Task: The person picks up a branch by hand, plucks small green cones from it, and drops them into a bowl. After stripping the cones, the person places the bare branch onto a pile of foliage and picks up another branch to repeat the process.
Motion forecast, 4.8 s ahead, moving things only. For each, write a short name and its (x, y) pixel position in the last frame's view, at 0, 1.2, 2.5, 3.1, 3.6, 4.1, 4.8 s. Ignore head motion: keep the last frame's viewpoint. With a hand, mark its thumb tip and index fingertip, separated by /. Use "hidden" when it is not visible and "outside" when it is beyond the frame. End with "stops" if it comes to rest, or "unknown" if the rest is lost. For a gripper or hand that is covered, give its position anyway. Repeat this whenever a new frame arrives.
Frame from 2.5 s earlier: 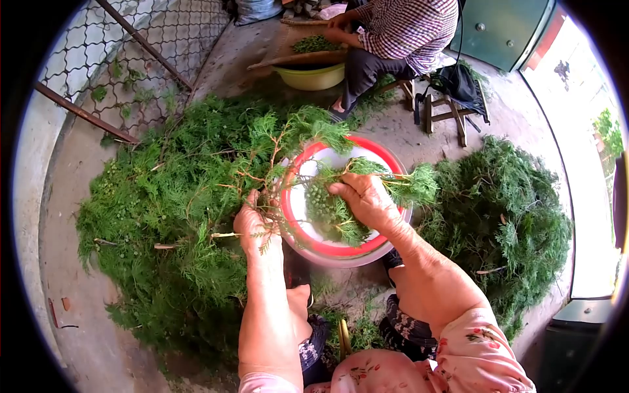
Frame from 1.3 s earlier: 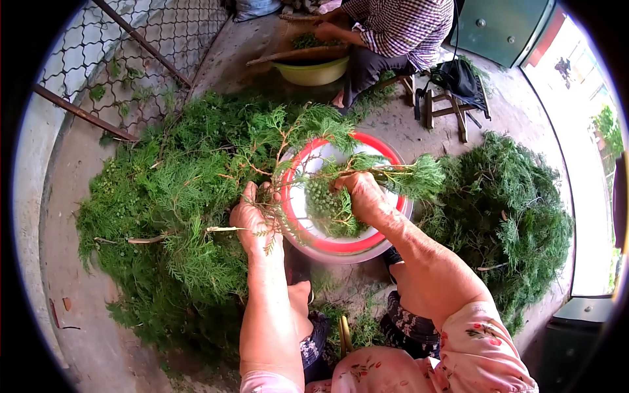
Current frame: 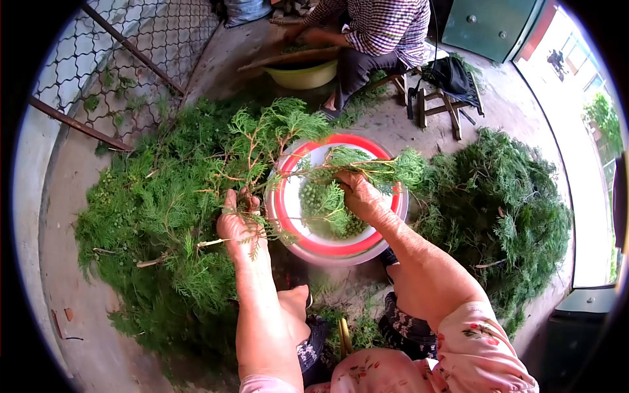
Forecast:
leafy cypress branch with green cones: (246, 179) (239, 180) (228, 190) (237, 165) (247, 152) (226, 171) (293, 113)
left hand: (228, 189)/(235, 190) (206, 193)/(217, 193) (250, 180)/(255, 194) (267, 176)/(276, 197) (266, 178)/(267, 177) (233, 175)/(238, 180) (308, 183)/(306, 171)
right hand: (343, 187)/(332, 178) (321, 199)/(306, 187) (320, 200)/(317, 174) (315, 200)/(314, 200) (326, 188)/(325, 192) (351, 164)/(349, 156) (310, 218)/(317, 217)

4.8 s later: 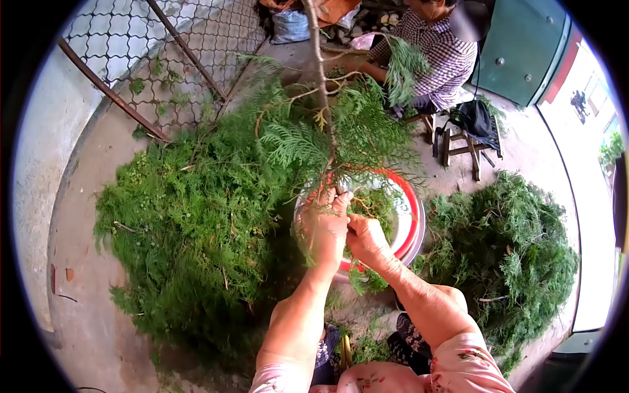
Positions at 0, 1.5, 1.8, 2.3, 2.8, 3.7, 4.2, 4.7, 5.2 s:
leafy cypress branch with green cones: (329, 138) (509, 223) stops
left hand: (347, 196)/(346, 187) (321, 277)/(317, 266) (319, 288)/(313, 276) (293, 302)/(288, 290) (258, 310)/(253, 300) (230, 320)/(226, 311) (236, 325)/(231, 317) (241, 352)/(235, 344) (220, 376)/(213, 369)
right hand: (341, 228)/(347, 229) (543, 254)/(542, 250) (534, 236)/(532, 231) (405, 272)/(406, 268) (433, 241)/(430, 239) (406, 246)/(404, 242) (362, 260)/(360, 254) (306, 274)/(302, 270) (300, 274)/(298, 270)

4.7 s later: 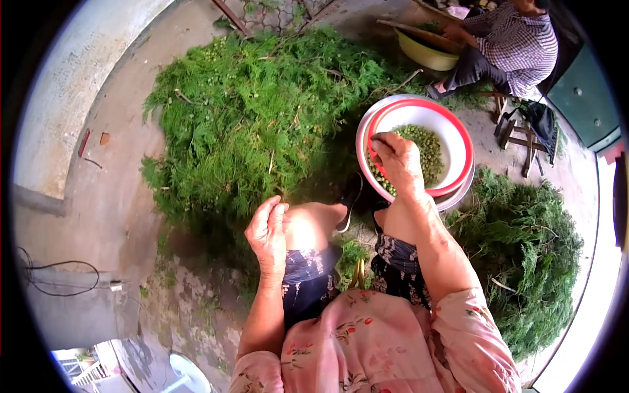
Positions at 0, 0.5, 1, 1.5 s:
left hand: (279, 207)/(276, 197) (243, 229)/(239, 218) (198, 231)/(196, 223) (261, 166)/(261, 162)
right hand: (377, 145)/(373, 142) (371, 144)/(369, 141) (350, 147)/(350, 142) (305, 205)/(306, 205)

